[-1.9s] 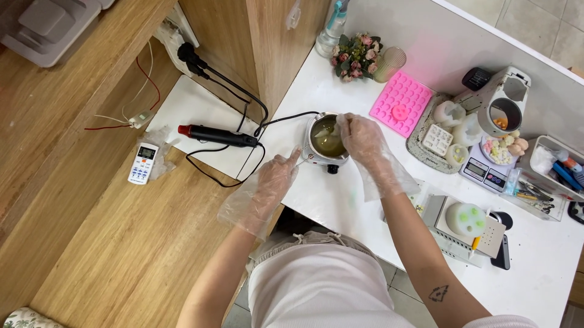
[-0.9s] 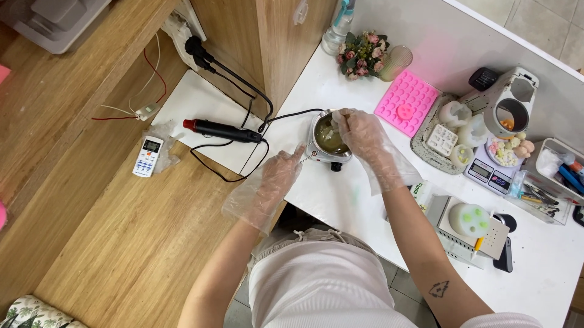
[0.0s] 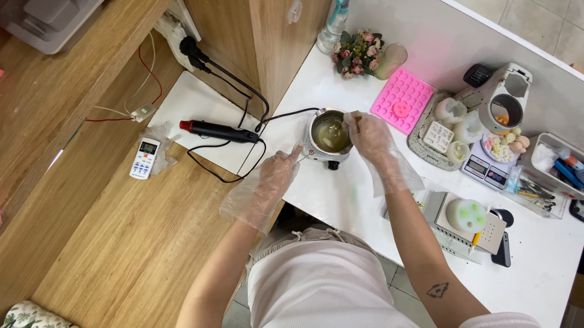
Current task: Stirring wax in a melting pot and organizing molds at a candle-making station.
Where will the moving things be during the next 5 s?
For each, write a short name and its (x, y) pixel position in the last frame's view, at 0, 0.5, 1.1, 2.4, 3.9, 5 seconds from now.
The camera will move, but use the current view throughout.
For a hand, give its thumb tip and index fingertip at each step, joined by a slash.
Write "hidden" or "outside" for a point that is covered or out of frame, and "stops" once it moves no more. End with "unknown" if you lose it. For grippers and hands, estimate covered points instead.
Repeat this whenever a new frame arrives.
gold metal stirring spoon: (348, 125) (340, 131) (348, 129) (333, 128) (344, 129) (336, 121)
right hand: (347, 116)/(347, 129) (342, 119)/(342, 126) (347, 117)/(349, 134) (332, 119)/(336, 131) (341, 118)/(345, 130) (332, 113)/(339, 125)

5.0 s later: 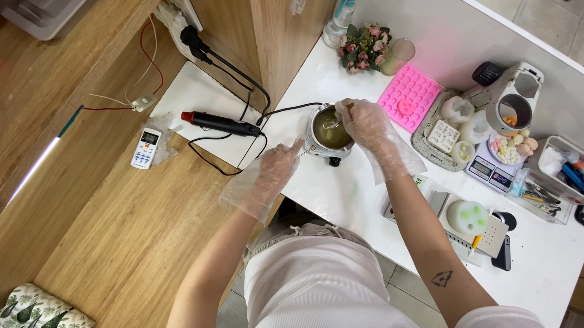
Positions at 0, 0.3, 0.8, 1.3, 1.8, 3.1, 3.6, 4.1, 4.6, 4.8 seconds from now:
gold metal stirring spoon: (340, 114) (345, 114) (353, 118) (343, 120) (344, 119) stops
right hand: (336, 106)/(344, 118) (340, 105)/(348, 121) (352, 108)/(355, 123) (344, 115)/(350, 126) (340, 115)/(353, 133) (342, 115)/(355, 132) (341, 115)/(351, 133) (351, 114)/(360, 127) (346, 113)/(360, 130) (345, 116)/(361, 132)

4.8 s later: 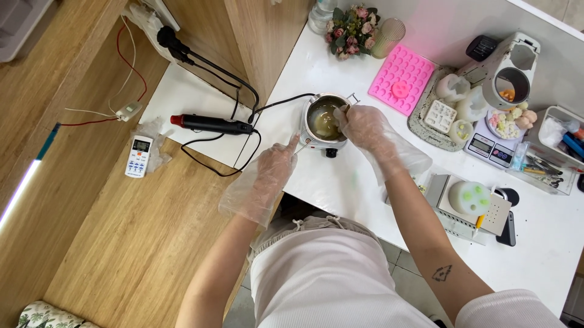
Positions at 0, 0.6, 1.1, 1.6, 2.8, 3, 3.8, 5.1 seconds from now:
gold metal stirring spoon: (340, 115) (332, 114) (334, 122) (334, 112) (326, 115) (330, 115) (328, 119) (345, 111)
right hand: (337, 109)/(355, 124) (327, 109)/(340, 129) (331, 110)/(346, 133) (330, 104)/(340, 123) (320, 113)/(336, 122) (323, 112)/(338, 125) (322, 115)/(341, 128) (352, 101)/(346, 111)

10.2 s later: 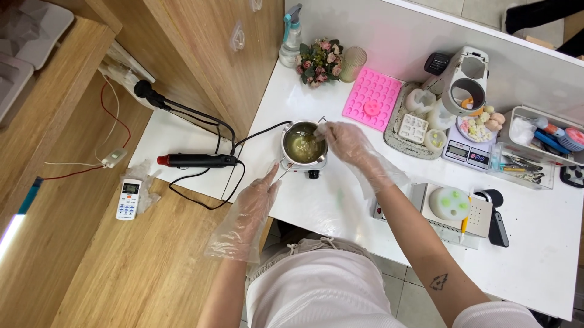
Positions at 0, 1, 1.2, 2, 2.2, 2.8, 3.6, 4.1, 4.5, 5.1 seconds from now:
gold metal stirring spoon: (319, 135) (313, 143) (316, 137) (322, 141) (323, 143) (322, 139) (318, 144) (322, 142) (326, 143) (317, 152)
left hand: (279, 186)/(276, 164) (278, 187)/(274, 164) (278, 186)/(275, 164) (279, 186)/(276, 163) (280, 185)/(277, 163) (280, 185)/(277, 162) (282, 184)/(279, 162) (278, 194)/(263, 166) (234, 219)/(225, 203) (209, 232)/(199, 217)
right hand: (320, 128)/(318, 140) (317, 134)/(314, 145) (316, 132)/(315, 143) (334, 128)/(328, 139) (328, 131)/(323, 144) (328, 126)/(324, 139) (323, 134)/(319, 141) (329, 133)/(327, 136) (334, 132)/(337, 128) (308, 139)/(307, 126)

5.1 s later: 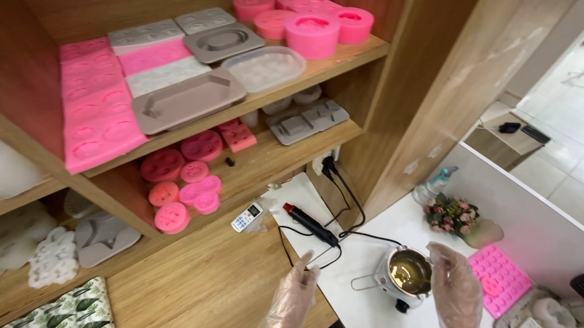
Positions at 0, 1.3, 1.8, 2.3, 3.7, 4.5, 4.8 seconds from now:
round white silicone mold: (276, 104) (276, 104) (276, 104) (276, 104) (319, 108) (416, 258) (419, 262)
left hand: (318, 269)/(310, 253) (311, 293)/(314, 291) unknown
right hand: (430, 261)/(433, 251) (376, 257)/(371, 269) (390, 269)/(378, 261) (401, 284)/(392, 278) (414, 301)/(403, 297) (416, 278)/(437, 267) (421, 279)/(437, 266)

